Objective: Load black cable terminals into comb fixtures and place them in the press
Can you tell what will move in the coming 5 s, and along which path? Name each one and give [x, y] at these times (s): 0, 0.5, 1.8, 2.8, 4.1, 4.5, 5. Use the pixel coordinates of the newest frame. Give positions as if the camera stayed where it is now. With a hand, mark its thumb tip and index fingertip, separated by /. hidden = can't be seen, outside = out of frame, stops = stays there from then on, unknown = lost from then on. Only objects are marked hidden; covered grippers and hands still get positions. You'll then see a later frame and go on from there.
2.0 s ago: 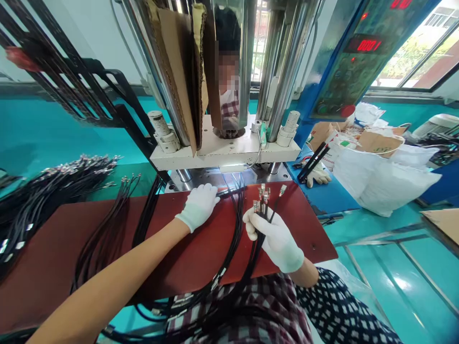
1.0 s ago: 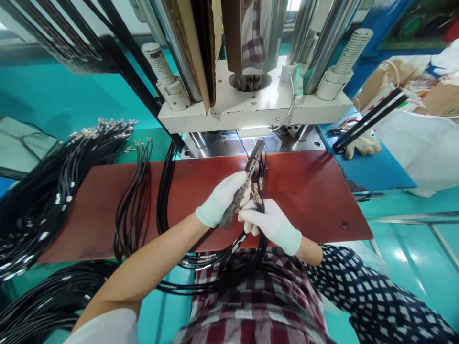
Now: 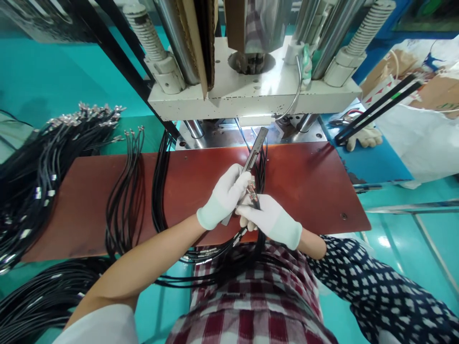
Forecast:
bunch of black cables with metal terminals: [259, 248] [256, 241] [260, 242] [258, 236] stops
left hand: [252, 171]/[244, 185] [246, 166]/[242, 182] [243, 164]/[241, 184] [245, 169]/[241, 185] [251, 177]/[241, 188] [248, 172]/[245, 189] [255, 184]/[241, 191]
right hand: [238, 209]/[242, 217] [258, 200]/[249, 200] [241, 197]/[242, 203] [255, 207]/[259, 204] [242, 198]/[248, 201] [251, 193]/[254, 204] [248, 195]/[253, 203]

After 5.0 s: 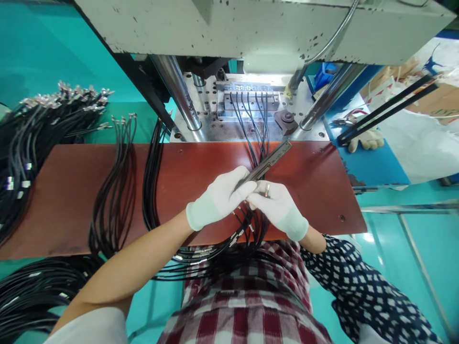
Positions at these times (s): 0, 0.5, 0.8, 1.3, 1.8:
metal comb fixture bar: [253, 177] [237, 171] [247, 184] stops
left hand: [256, 184]/[241, 191] [244, 165]/[239, 179] [254, 181]/[248, 194] [258, 186]/[245, 195] [257, 184]/[248, 195]
right hand: [248, 195]/[253, 203] [276, 196]/[266, 198] [262, 197]/[258, 204] [261, 193]/[265, 197] [298, 202]/[284, 199]

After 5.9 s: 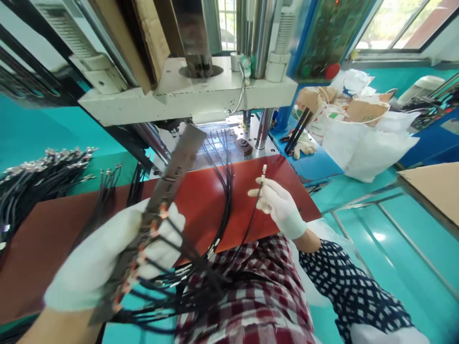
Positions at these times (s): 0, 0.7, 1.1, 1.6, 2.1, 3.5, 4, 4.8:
metal comb fixture bar: [158, 207] [197, 201] [201, 198] [202, 203] [203, 204] [205, 203] [202, 204] [199, 203]
bunch of black cables with metal terminals: [204, 287] [209, 248] [212, 240] [213, 239] [213, 240] [213, 239] [208, 241] [203, 244]
right hand: [263, 187]/[257, 182] [246, 169]/[239, 178] [218, 186]/[224, 200] [220, 188]/[224, 201] [220, 189]/[224, 201] [225, 197]/[226, 194] [223, 198]/[226, 201] [213, 209]/[216, 215]

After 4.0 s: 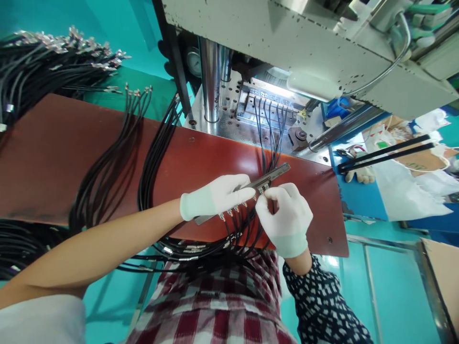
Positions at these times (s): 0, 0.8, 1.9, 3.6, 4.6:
metal comb fixture bar: [244, 192] [241, 191] [239, 191] [305, 202] [271, 179]
bunch of black cables with metal terminals: [244, 244] [238, 244] [233, 248] [276, 241] [269, 221]
bunch of black cables with metal terminals: [248, 220] [248, 220] [248, 220] hidden [257, 192]
right hand: [266, 196]/[267, 200] [250, 202]/[250, 209] [235, 214]/[237, 215] [326, 218]/[324, 212] unknown

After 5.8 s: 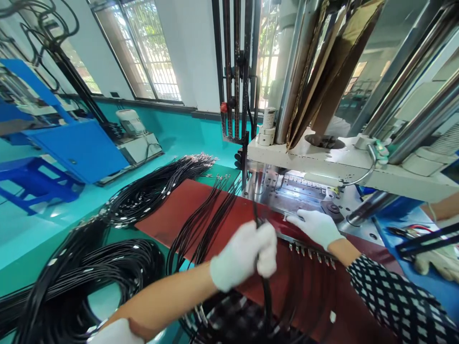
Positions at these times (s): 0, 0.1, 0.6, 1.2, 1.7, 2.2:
bunch of black cables with metal terminals: [266, 291] [259, 265] [235, 233] [189, 229] [208, 216] [208, 216]
metal comb fixture bar: [296, 219] [292, 221] [291, 225] [283, 221] [292, 220] [293, 224]
left hand: [269, 227]/[266, 252] [254, 208]/[251, 221] [228, 180]/[223, 176] [238, 189]/[235, 182] [276, 214]/[278, 214] [276, 216]/[278, 215]
right hand: [289, 219]/[300, 223] [290, 225]/[300, 225] [295, 227]/[294, 224] [289, 224]/[286, 220] [304, 227]/[300, 215] [316, 200]/[310, 204]

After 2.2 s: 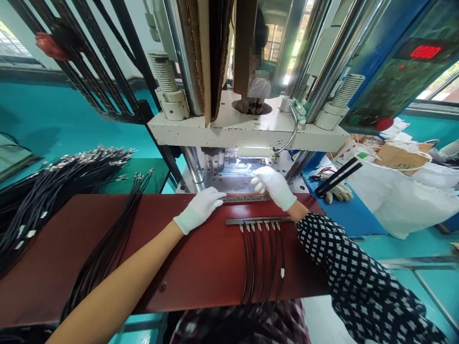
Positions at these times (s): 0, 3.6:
left hand: [223, 200]/[225, 197] [259, 221]/[255, 214]
right hand: [256, 172]/[252, 177] [384, 284]/[381, 273]

